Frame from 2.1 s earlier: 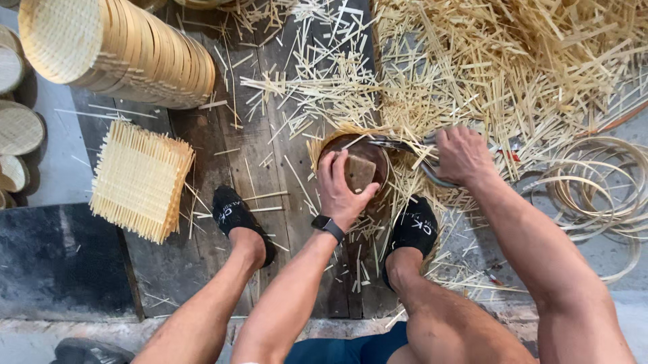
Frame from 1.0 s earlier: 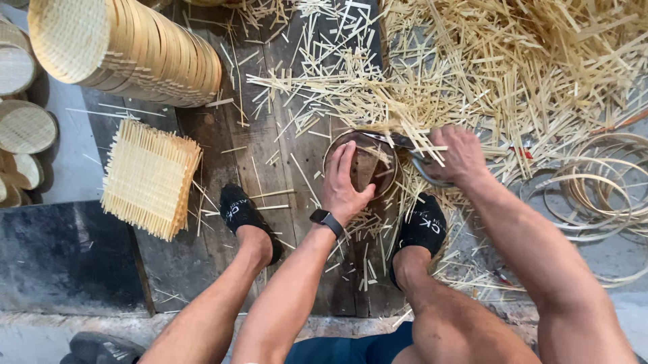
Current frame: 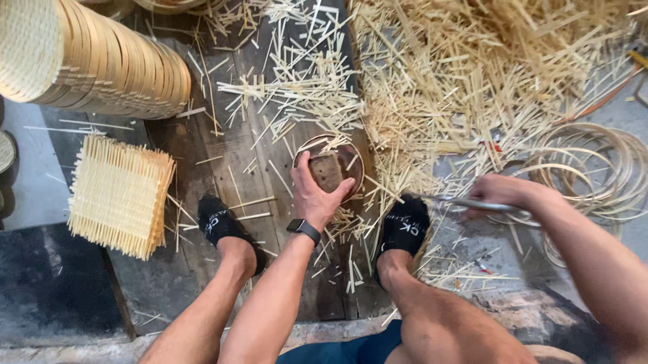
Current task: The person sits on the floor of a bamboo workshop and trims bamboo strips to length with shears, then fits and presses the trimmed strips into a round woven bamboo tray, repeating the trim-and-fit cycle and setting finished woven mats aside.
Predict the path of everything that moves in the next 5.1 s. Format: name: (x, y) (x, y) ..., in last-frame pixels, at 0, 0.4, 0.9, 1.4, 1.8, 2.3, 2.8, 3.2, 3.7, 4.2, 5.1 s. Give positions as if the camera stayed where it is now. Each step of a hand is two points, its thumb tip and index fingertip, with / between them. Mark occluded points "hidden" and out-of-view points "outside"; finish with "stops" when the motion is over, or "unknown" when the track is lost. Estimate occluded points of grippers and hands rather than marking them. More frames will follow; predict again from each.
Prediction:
large metal shears: (471, 204) (505, 77) (444, 146) (437, 145) stops
round wooden mold with block handle: (329, 170) (329, 172) (342, 184) (350, 184) (349, 179) (339, 173) (343, 185) (376, 179) (386, 201) (380, 189) (378, 181)
round woven bamboo tray: (329, 169) (332, 169) (345, 178) (352, 179) (348, 179) (338, 175) (330, 186) (323, 180) (298, 173) (67, 8) outside
bunch of bamboo offcuts: (425, 106) (531, 40) (498, 60) stops
left hand: (351, 182)/(304, 150) (332, 169)/(294, 142) (337, 139)/(335, 138) (340, 133)/(335, 134) (323, 174)/(320, 169) (329, 192)/(336, 186) (320, 187)/(319, 175) (295, 170)/(303, 166) (346, 169)/(321, 154) (127, 79)/(131, 54) (57, 51)/(57, 33)
right hand: (461, 218)/(471, 213) (480, 71)/(528, 82) (405, 161)/(421, 138) (369, 157)/(375, 156) (368, 171)/(370, 167) (362, 182)/(360, 183) (348, 196)/(365, 151) (396, 159)/(384, 161) (411, 196)/(391, 179) (399, 177)/(373, 178) (399, 172)/(378, 169)

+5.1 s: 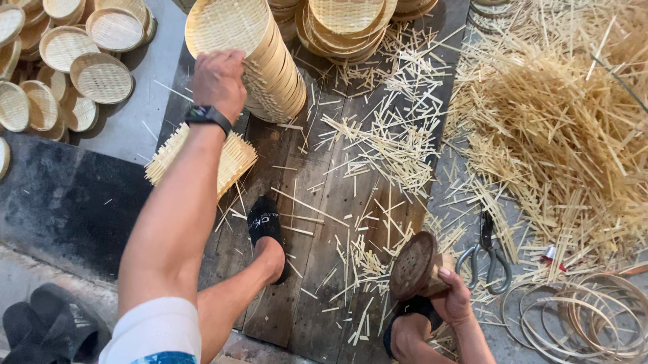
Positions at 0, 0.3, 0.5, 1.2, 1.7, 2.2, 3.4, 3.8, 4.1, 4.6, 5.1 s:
round wooden mold with block handle: (417, 266) (396, 248) (387, 230) (381, 226) hidden hidden hidden hidden hidden hidden hidden
round woven bamboo tray: (228, 25) (220, 46) stops
woven bamboo mat (tray base): (200, 162) (200, 162) (200, 162) (191, 155) (385, 238) (371, 238) (381, 258) stops
thin bamboo hoop: hidden hidden hidden hidden hidden hidden (470, 347) (438, 363) (417, 325) (389, 276) (388, 268)
left hand: (238, 67)/(245, 56) (379, 212)/(377, 214) (364, 210)/(364, 205) (198, 172)/(199, 172) (368, 279)/(382, 266) (336, 231)/(335, 225) (456, 244)/(465, 287) (409, 227)/(401, 282) (389, 224)/(392, 258) (355, 206)/(343, 231) (360, 212)/(360, 229)
right hand: (444, 267)/(423, 256) (430, 247)/(405, 236) (423, 228)/(404, 222) (417, 251)/(406, 251) (416, 245)/(417, 235) (402, 250)/(412, 242) (483, 309)/(483, 296) (427, 310)/(428, 300) (407, 265)/(419, 254) (444, 243)/(429, 257) (446, 242)/(426, 256)

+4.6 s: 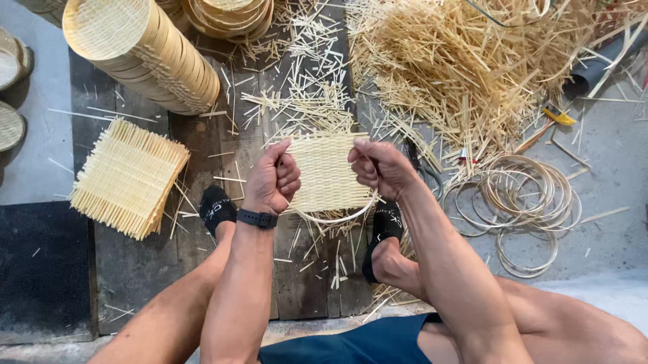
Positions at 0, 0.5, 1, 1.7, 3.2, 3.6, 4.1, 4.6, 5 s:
woven bamboo mat (tray base): (326, 173) (326, 173) (326, 173) (326, 173) (326, 173) (314, 167) (325, 160) (322, 180) (318, 179)
thin bamboo hoop: (329, 185) (328, 182) (325, 175) (313, 161) (324, 176) (319, 176) (325, 175) (323, 181) (319, 179)
left hand: (283, 139)/(280, 162) (291, 144)/(296, 159) (279, 145)/(297, 157) (262, 155)/(274, 155) (298, 175)/(291, 171) (304, 156)/(300, 147) (317, 150)/(318, 142) (316, 145)/(315, 150) (320, 164)/(314, 146)
right hand: (360, 141)/(355, 158) (363, 141)/(353, 160) (358, 134)/(350, 153) (356, 155)/(352, 153) (350, 168)/(355, 163) (328, 192)/(330, 152) (309, 209)/(302, 179) (323, 146)/(328, 159) (403, 141)/(412, 143)

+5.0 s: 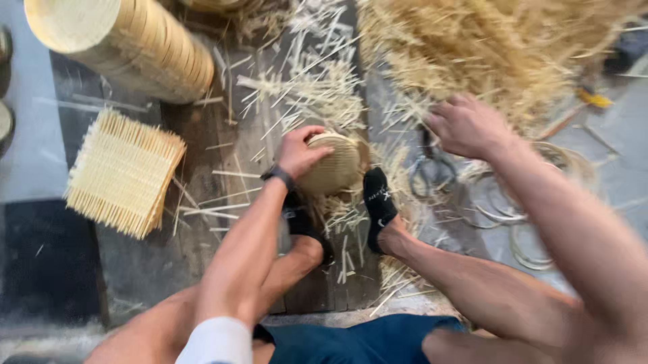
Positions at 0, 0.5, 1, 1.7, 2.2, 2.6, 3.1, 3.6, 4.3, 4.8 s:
large metal shears: (429, 159) (429, 160) (426, 178) (370, 179) (384, 164) (389, 155) (387, 155) (382, 154) stops
round wooden mold with block handle: hidden (330, 185) (334, 160) (331, 161) (335, 159) (335, 156) (335, 164) (334, 158) (330, 158) (329, 158)
woven bamboo mat (tray base): (329, 164) (332, 182) (335, 157) (329, 159) (333, 155) (336, 149) (334, 159) (332, 156) stops
left hand: (332, 148)/(324, 128) (328, 229)/(326, 212) (349, 175)/(333, 141) (347, 178)/(326, 144) (350, 174)/(321, 139) (340, 176)/(327, 134) (329, 182)/(341, 142) (350, 178)/(327, 137) (346, 172)/(313, 139) (344, 174)/(318, 137)
right hand: (425, 122)/(434, 123) (422, 175)/(447, 151) (418, 192)/(423, 191) (359, 190)/(371, 202) (395, 173)/(409, 163) (396, 160)/(406, 150) (394, 164)/(407, 150) (390, 164)/(407, 148) (391, 163)/(403, 145) (388, 169)/(404, 153)

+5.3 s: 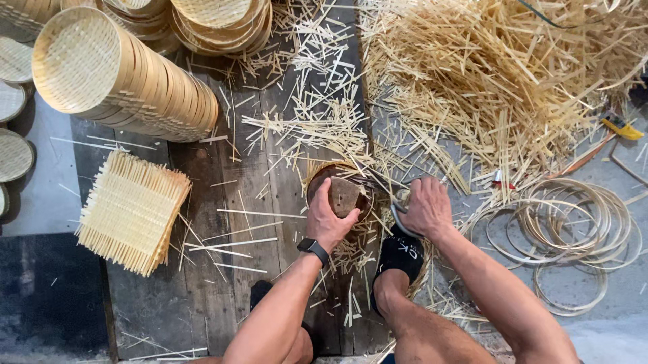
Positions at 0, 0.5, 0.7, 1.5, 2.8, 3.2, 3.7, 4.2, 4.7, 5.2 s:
large metal shears: (390, 195) (391, 188) (398, 187) (400, 189) (436, 181) stops
round wooden mold with block handle: (341, 194) (346, 198) (343, 197) (342, 198) (351, 211) (354, 209) (352, 209) (352, 200) (368, 212) (389, 230)
woven bamboo mat (tray base): (339, 191) (344, 194) (342, 195) (341, 197) (352, 205) (355, 206) (352, 208) (352, 201) (353, 195) (319, 192)
left hand: (355, 210)/(325, 177) (352, 219)/(340, 179) (341, 220)/(343, 179) (348, 226)/(354, 186) (350, 174)/(347, 175) (346, 168)/(342, 166) (329, 197)/(325, 194) (335, 216)/(341, 216) (352, 204)/(349, 189) (315, 183)/(298, 172)
right hand: (393, 204)/(418, 191) (402, 196)/(420, 181) (407, 193)/(419, 185) (409, 195)/(420, 182) (382, 201)/(386, 192) (376, 199)/(380, 199) (374, 212)/(376, 213) (368, 213)/(366, 216) (365, 209)/(364, 204) (410, 225)/(389, 228)

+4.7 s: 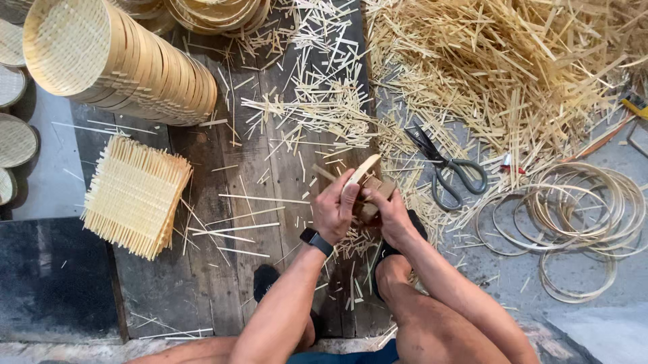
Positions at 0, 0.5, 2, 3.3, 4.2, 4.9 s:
round wooden mold with block handle: (372, 194) (393, 213) (387, 204) (280, 110) (280, 120) (336, 175)
woven bamboo mat (tray base): (356, 177) (320, 174) (60, 22) outside outside hidden
tall stack of woven bamboo trays: (120, 66) (120, 66) (120, 66) (65, 61) (69, 47) (69, 47)
left hand: (355, 185)/(351, 170) (317, 165)/(299, 153) (229, 112)/(206, 88) (148, 67)/(92, 98) (241, 94)/(260, 117) (310, 154)/(311, 153)
right hand: (368, 191)/(368, 187) (415, 208)/(394, 211) (400, 197)/(384, 204) (283, 132)/(271, 94) (280, 129)/(283, 87) (352, 174)/(353, 175)

